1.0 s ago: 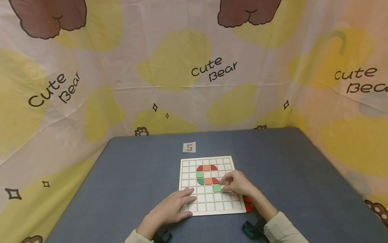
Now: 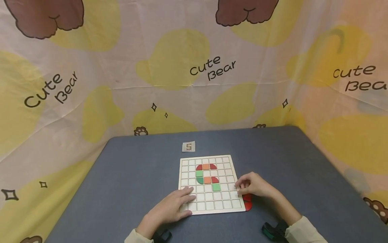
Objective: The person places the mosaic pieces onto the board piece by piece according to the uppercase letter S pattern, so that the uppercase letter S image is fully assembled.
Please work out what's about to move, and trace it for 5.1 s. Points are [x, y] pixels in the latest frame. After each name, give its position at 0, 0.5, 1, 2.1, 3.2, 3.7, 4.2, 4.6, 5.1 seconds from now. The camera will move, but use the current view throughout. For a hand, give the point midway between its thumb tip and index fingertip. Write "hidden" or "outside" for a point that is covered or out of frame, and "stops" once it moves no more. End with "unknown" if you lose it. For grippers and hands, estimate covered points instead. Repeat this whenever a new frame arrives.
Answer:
red quarter-circle tile: [248, 206] [248, 206] [248, 206] [249, 205] [235, 198] [228, 195] [222, 195] [220, 195] [218, 196]
right hand: [235, 192] [243, 201] [247, 207] [248, 208] [233, 200] [226, 197] [220, 196] [217, 197] [216, 198]

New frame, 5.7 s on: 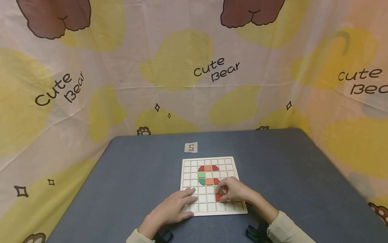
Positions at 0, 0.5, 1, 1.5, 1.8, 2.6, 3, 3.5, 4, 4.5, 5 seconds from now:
orange square tile: [246, 193] [246, 193] [246, 193] [246, 193] [246, 193] [246, 193] [246, 192] [247, 188] [247, 188] [246, 187] [240, 187]
right hand: [217, 199] [216, 199] [219, 197] [227, 191] [231, 191] [239, 191] [241, 192] [243, 190] [247, 190] [246, 189] [240, 189]

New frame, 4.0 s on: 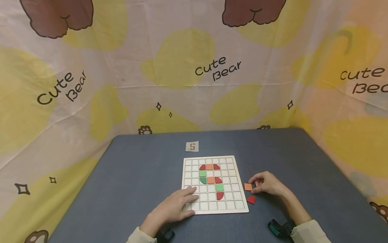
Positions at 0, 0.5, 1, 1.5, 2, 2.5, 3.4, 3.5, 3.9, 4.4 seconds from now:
orange square tile: [248, 187] [247, 186] [242, 186] [233, 188] [225, 189] [219, 192] [213, 195] stops
right hand: [248, 189] [247, 188] [241, 188] [233, 190] [225, 191] [218, 194] [212, 197] [212, 197] [212, 198] [214, 196]

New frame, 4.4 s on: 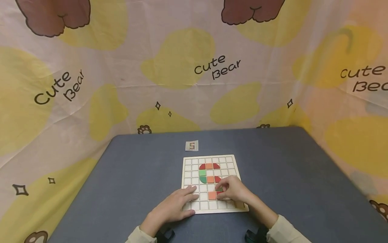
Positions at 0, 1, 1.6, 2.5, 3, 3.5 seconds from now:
red quarter-circle tile: [251, 199] [251, 199] [250, 198] [251, 192] stops
right hand: [214, 195] [235, 190] [247, 199] [251, 194] stops

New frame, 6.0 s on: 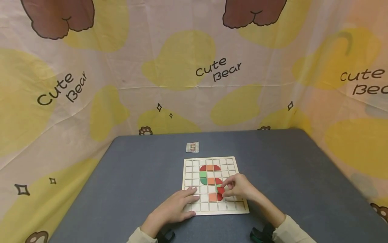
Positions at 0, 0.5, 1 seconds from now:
red quarter-circle tile: [221, 191] [215, 194] [210, 194]
right hand: [220, 193] [214, 196] [209, 197]

